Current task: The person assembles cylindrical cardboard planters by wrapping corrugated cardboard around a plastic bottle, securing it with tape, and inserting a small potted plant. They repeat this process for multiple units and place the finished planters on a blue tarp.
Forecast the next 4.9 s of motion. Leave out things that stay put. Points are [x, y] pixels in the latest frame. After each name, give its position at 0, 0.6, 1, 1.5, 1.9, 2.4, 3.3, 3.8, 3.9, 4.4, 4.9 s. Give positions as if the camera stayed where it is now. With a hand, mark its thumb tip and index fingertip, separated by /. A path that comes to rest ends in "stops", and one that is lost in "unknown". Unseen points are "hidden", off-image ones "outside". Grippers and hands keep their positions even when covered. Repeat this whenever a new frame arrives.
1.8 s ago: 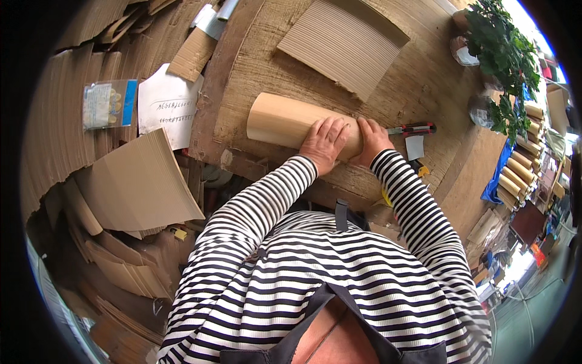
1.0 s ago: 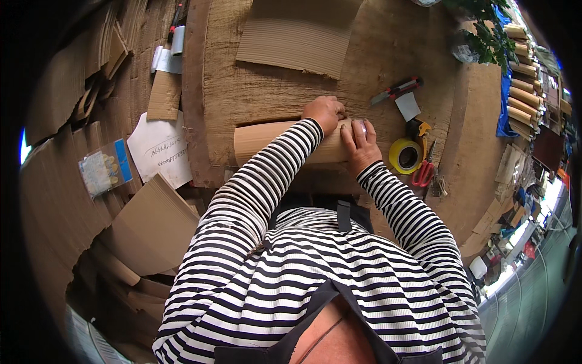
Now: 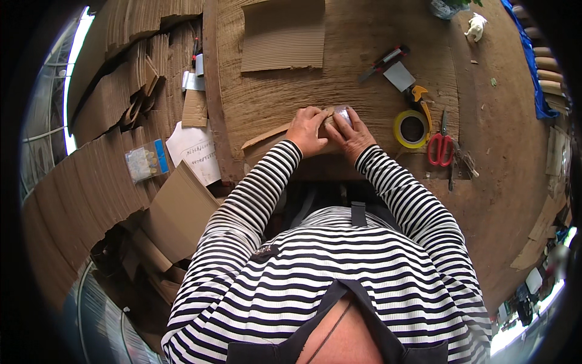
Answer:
rolled cardboard tube with plant inside: [296, 139] [295, 146] [300, 143] [298, 144] [298, 143] [298, 139] [303, 138] [284, 105] [283, 108] [277, 92] [261, 79]
yellow tape dispenser with tape roll: [415, 120] [409, 112] [374, 126] [351, 124] [357, 120] [358, 159] [359, 171] [329, 102] [334, 132] [324, 95] [337, 110]
left hand: [326, 138]/[326, 114] [331, 145]/[328, 122] [339, 144]/[338, 122] [341, 144]/[340, 125] [342, 146]/[343, 124] [338, 144]/[339, 116] [331, 140]/[330, 100] [324, 100]/[309, 67] [321, 104]/[306, 68] [290, 71]/[284, 46] [295, 78]/[280, 44]
right hand: [342, 140]/[328, 126] [418, 119]/[424, 112] [377, 130]/[379, 98] [347, 120]/[352, 97] [344, 112]/[354, 98] [359, 178]/[362, 143] [360, 193]/[363, 166] [330, 132]/[331, 100] [338, 161]/[337, 129] [331, 120]/[325, 92] [344, 135]/[338, 106]

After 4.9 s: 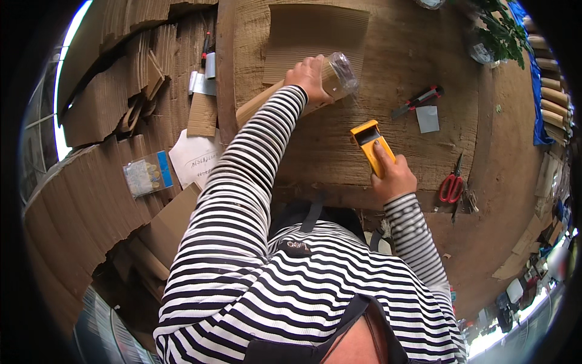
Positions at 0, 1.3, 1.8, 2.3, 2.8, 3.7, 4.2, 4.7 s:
rolled cardboard tube with plant inside: [293, 94] [307, 165] [290, 146] [279, 134] [252, 114] [308, 157] [283, 132] [287, 115]
yellow tape dispenser with tape roll: [373, 147] [381, 208] [336, 141] [352, 154] [292, 92] [364, 161] [348, 149] [333, 112]
left hand: [331, 101]/[319, 57] [343, 161]/[317, 121] [300, 121]/[286, 93] [311, 130]/[283, 91] [288, 98]/[261, 68] [326, 143]/[321, 107] [319, 123]/[293, 86] [304, 106]/[296, 76]
right hand: [376, 174]/[376, 146] [389, 231]/[384, 209] [349, 161]/[337, 140] [365, 179]/[355, 156] [312, 114]/[296, 89] [375, 183]/[367, 160] [361, 175]/[353, 151] [340, 125]/[334, 108]

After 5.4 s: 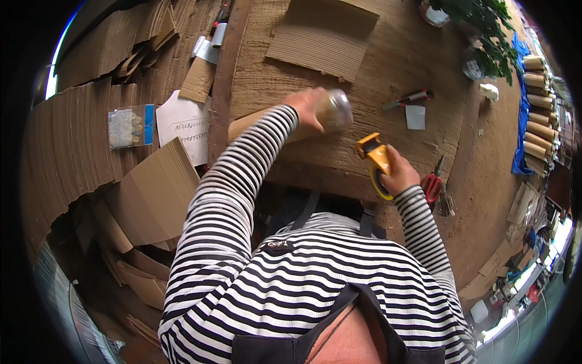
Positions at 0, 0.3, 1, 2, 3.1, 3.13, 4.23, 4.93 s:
rolled cardboard tube with plant inside: [291, 124] [323, 148] [325, 140] [334, 123] [318, 157] [320, 155] [333, 136] [325, 120]
yellow tape dispenser with tape roll: [377, 162] [414, 174] [403, 169] [347, 168] [404, 179] [403, 175] [310, 201] [376, 224]
left hand: [319, 129]/[321, 89] [347, 174]/[357, 137] [355, 167]/[367, 129] [376, 150]/[382, 112] [352, 185]/[362, 144] [354, 183]/[364, 142] [377, 148]/[383, 110] [263, 114]/[265, 97]
right hand: [383, 170]/[387, 145] [419, 184]/[424, 163] [412, 177]/[406, 160] [351, 171]/[352, 156] [409, 184]/[406, 166] [408, 181]/[405, 162] [313, 206]/[308, 184] [374, 228]/[390, 210]

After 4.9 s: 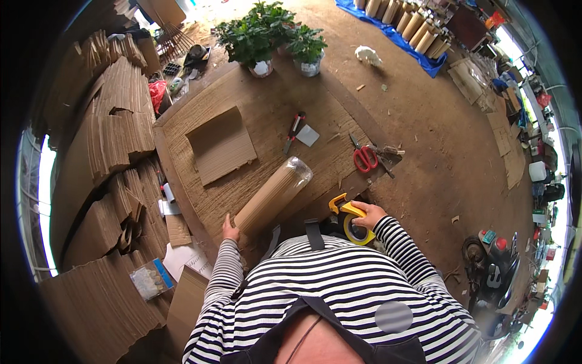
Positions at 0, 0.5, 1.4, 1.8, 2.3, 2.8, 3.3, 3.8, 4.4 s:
rolled cardboard tube with plant inside: [273, 196] [289, 164] [320, 150] [313, 151] [303, 179] [305, 196] [299, 203] stops
yellow tape dispenser with tape roll: [353, 218] [367, 201] [364, 172] [362, 167] [347, 152] [326, 152] [327, 175] [340, 177] [326, 186]
left hand: [233, 225]/[225, 214] [259, 168]/[253, 146] [303, 151]/[286, 121] [282, 157]/[283, 125] [281, 180]/[279, 159] [285, 210]/[288, 186] [284, 186]/[287, 187] [255, 194]/[249, 189] [293, 224]/[288, 218]
right hand: [352, 221]/[352, 202] [369, 207]/[370, 188] [372, 176]/[372, 155] [369, 168]/[367, 148] [356, 155]/[347, 135] [339, 156]/[328, 131] [340, 180]/[324, 152] [352, 178]/[329, 161] [336, 181]/[311, 171]

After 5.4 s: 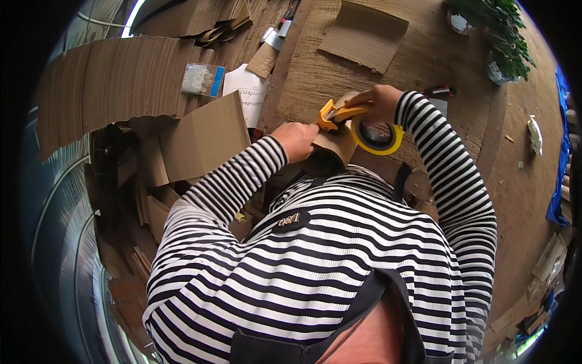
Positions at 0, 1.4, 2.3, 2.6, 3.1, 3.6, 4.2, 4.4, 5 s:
rolled cardboard tube with plant inside: [335, 136] [311, 127] [335, 107] [347, 98] [340, 96] [332, 81] [352, 96] [353, 95] [357, 97]
yellow tape dispenser with tape roll: [364, 125] [383, 139] [417, 155] [414, 158] stops
small white paper label: [439, 107] [439, 107] [439, 107] [434, 109] [422, 100] [351, 108] [391, 114] [384, 91] [378, 90]
left hand: [307, 144]/[315, 122] [283, 152]/[286, 129] [307, 94]/[306, 93] [329, 83]/[321, 79] [330, 87]/[321, 65] [357, 120]/[362, 113] [361, 103]/[370, 79] [358, 103]/[370, 84] [357, 98]/[373, 93]
right hand: [373, 125]/[356, 107] [394, 142]/[390, 132] [416, 142]/[424, 134] [436, 113]/[450, 122] [430, 108]/[433, 109] [389, 136]/[406, 123] [407, 125]/[412, 123] [401, 104]/[406, 102] [390, 101]/[398, 98]

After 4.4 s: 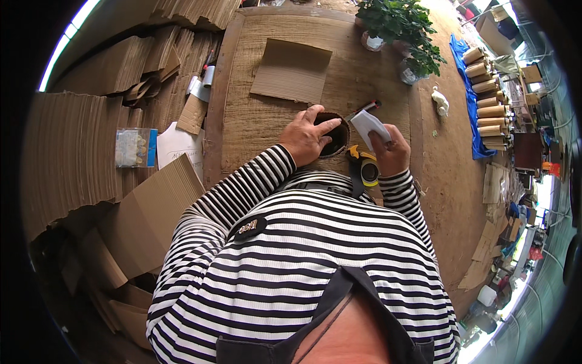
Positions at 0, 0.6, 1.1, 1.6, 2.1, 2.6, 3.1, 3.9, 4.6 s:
rolled cardboard tube with plant inside: [329, 135] [332, 136] [335, 138] [338, 136] [338, 138] [339, 128] [356, 116] [431, 99] [432, 109]
small white paper label: [369, 128] [360, 128] [352, 124] [357, 125] [359, 129] [352, 118] [388, 103] hidden hidden
left hand: [328, 139]/[337, 121] [325, 135]/[339, 128] [326, 135]/[340, 128] [329, 136]/[343, 127] [329, 132]/[341, 114] [328, 121]/[336, 94] [298, 123]/[285, 105] [303, 177]/[299, 156] [254, 190]/[244, 182]
right hand: [372, 133]/[375, 130] [363, 133]/[368, 129] [358, 135]/[364, 131] [355, 134]/[367, 133] [358, 140]/[364, 145] [342, 155]/[343, 139] [363, 126]/[371, 121] [442, 96]/[445, 95] [451, 107]/[451, 104]

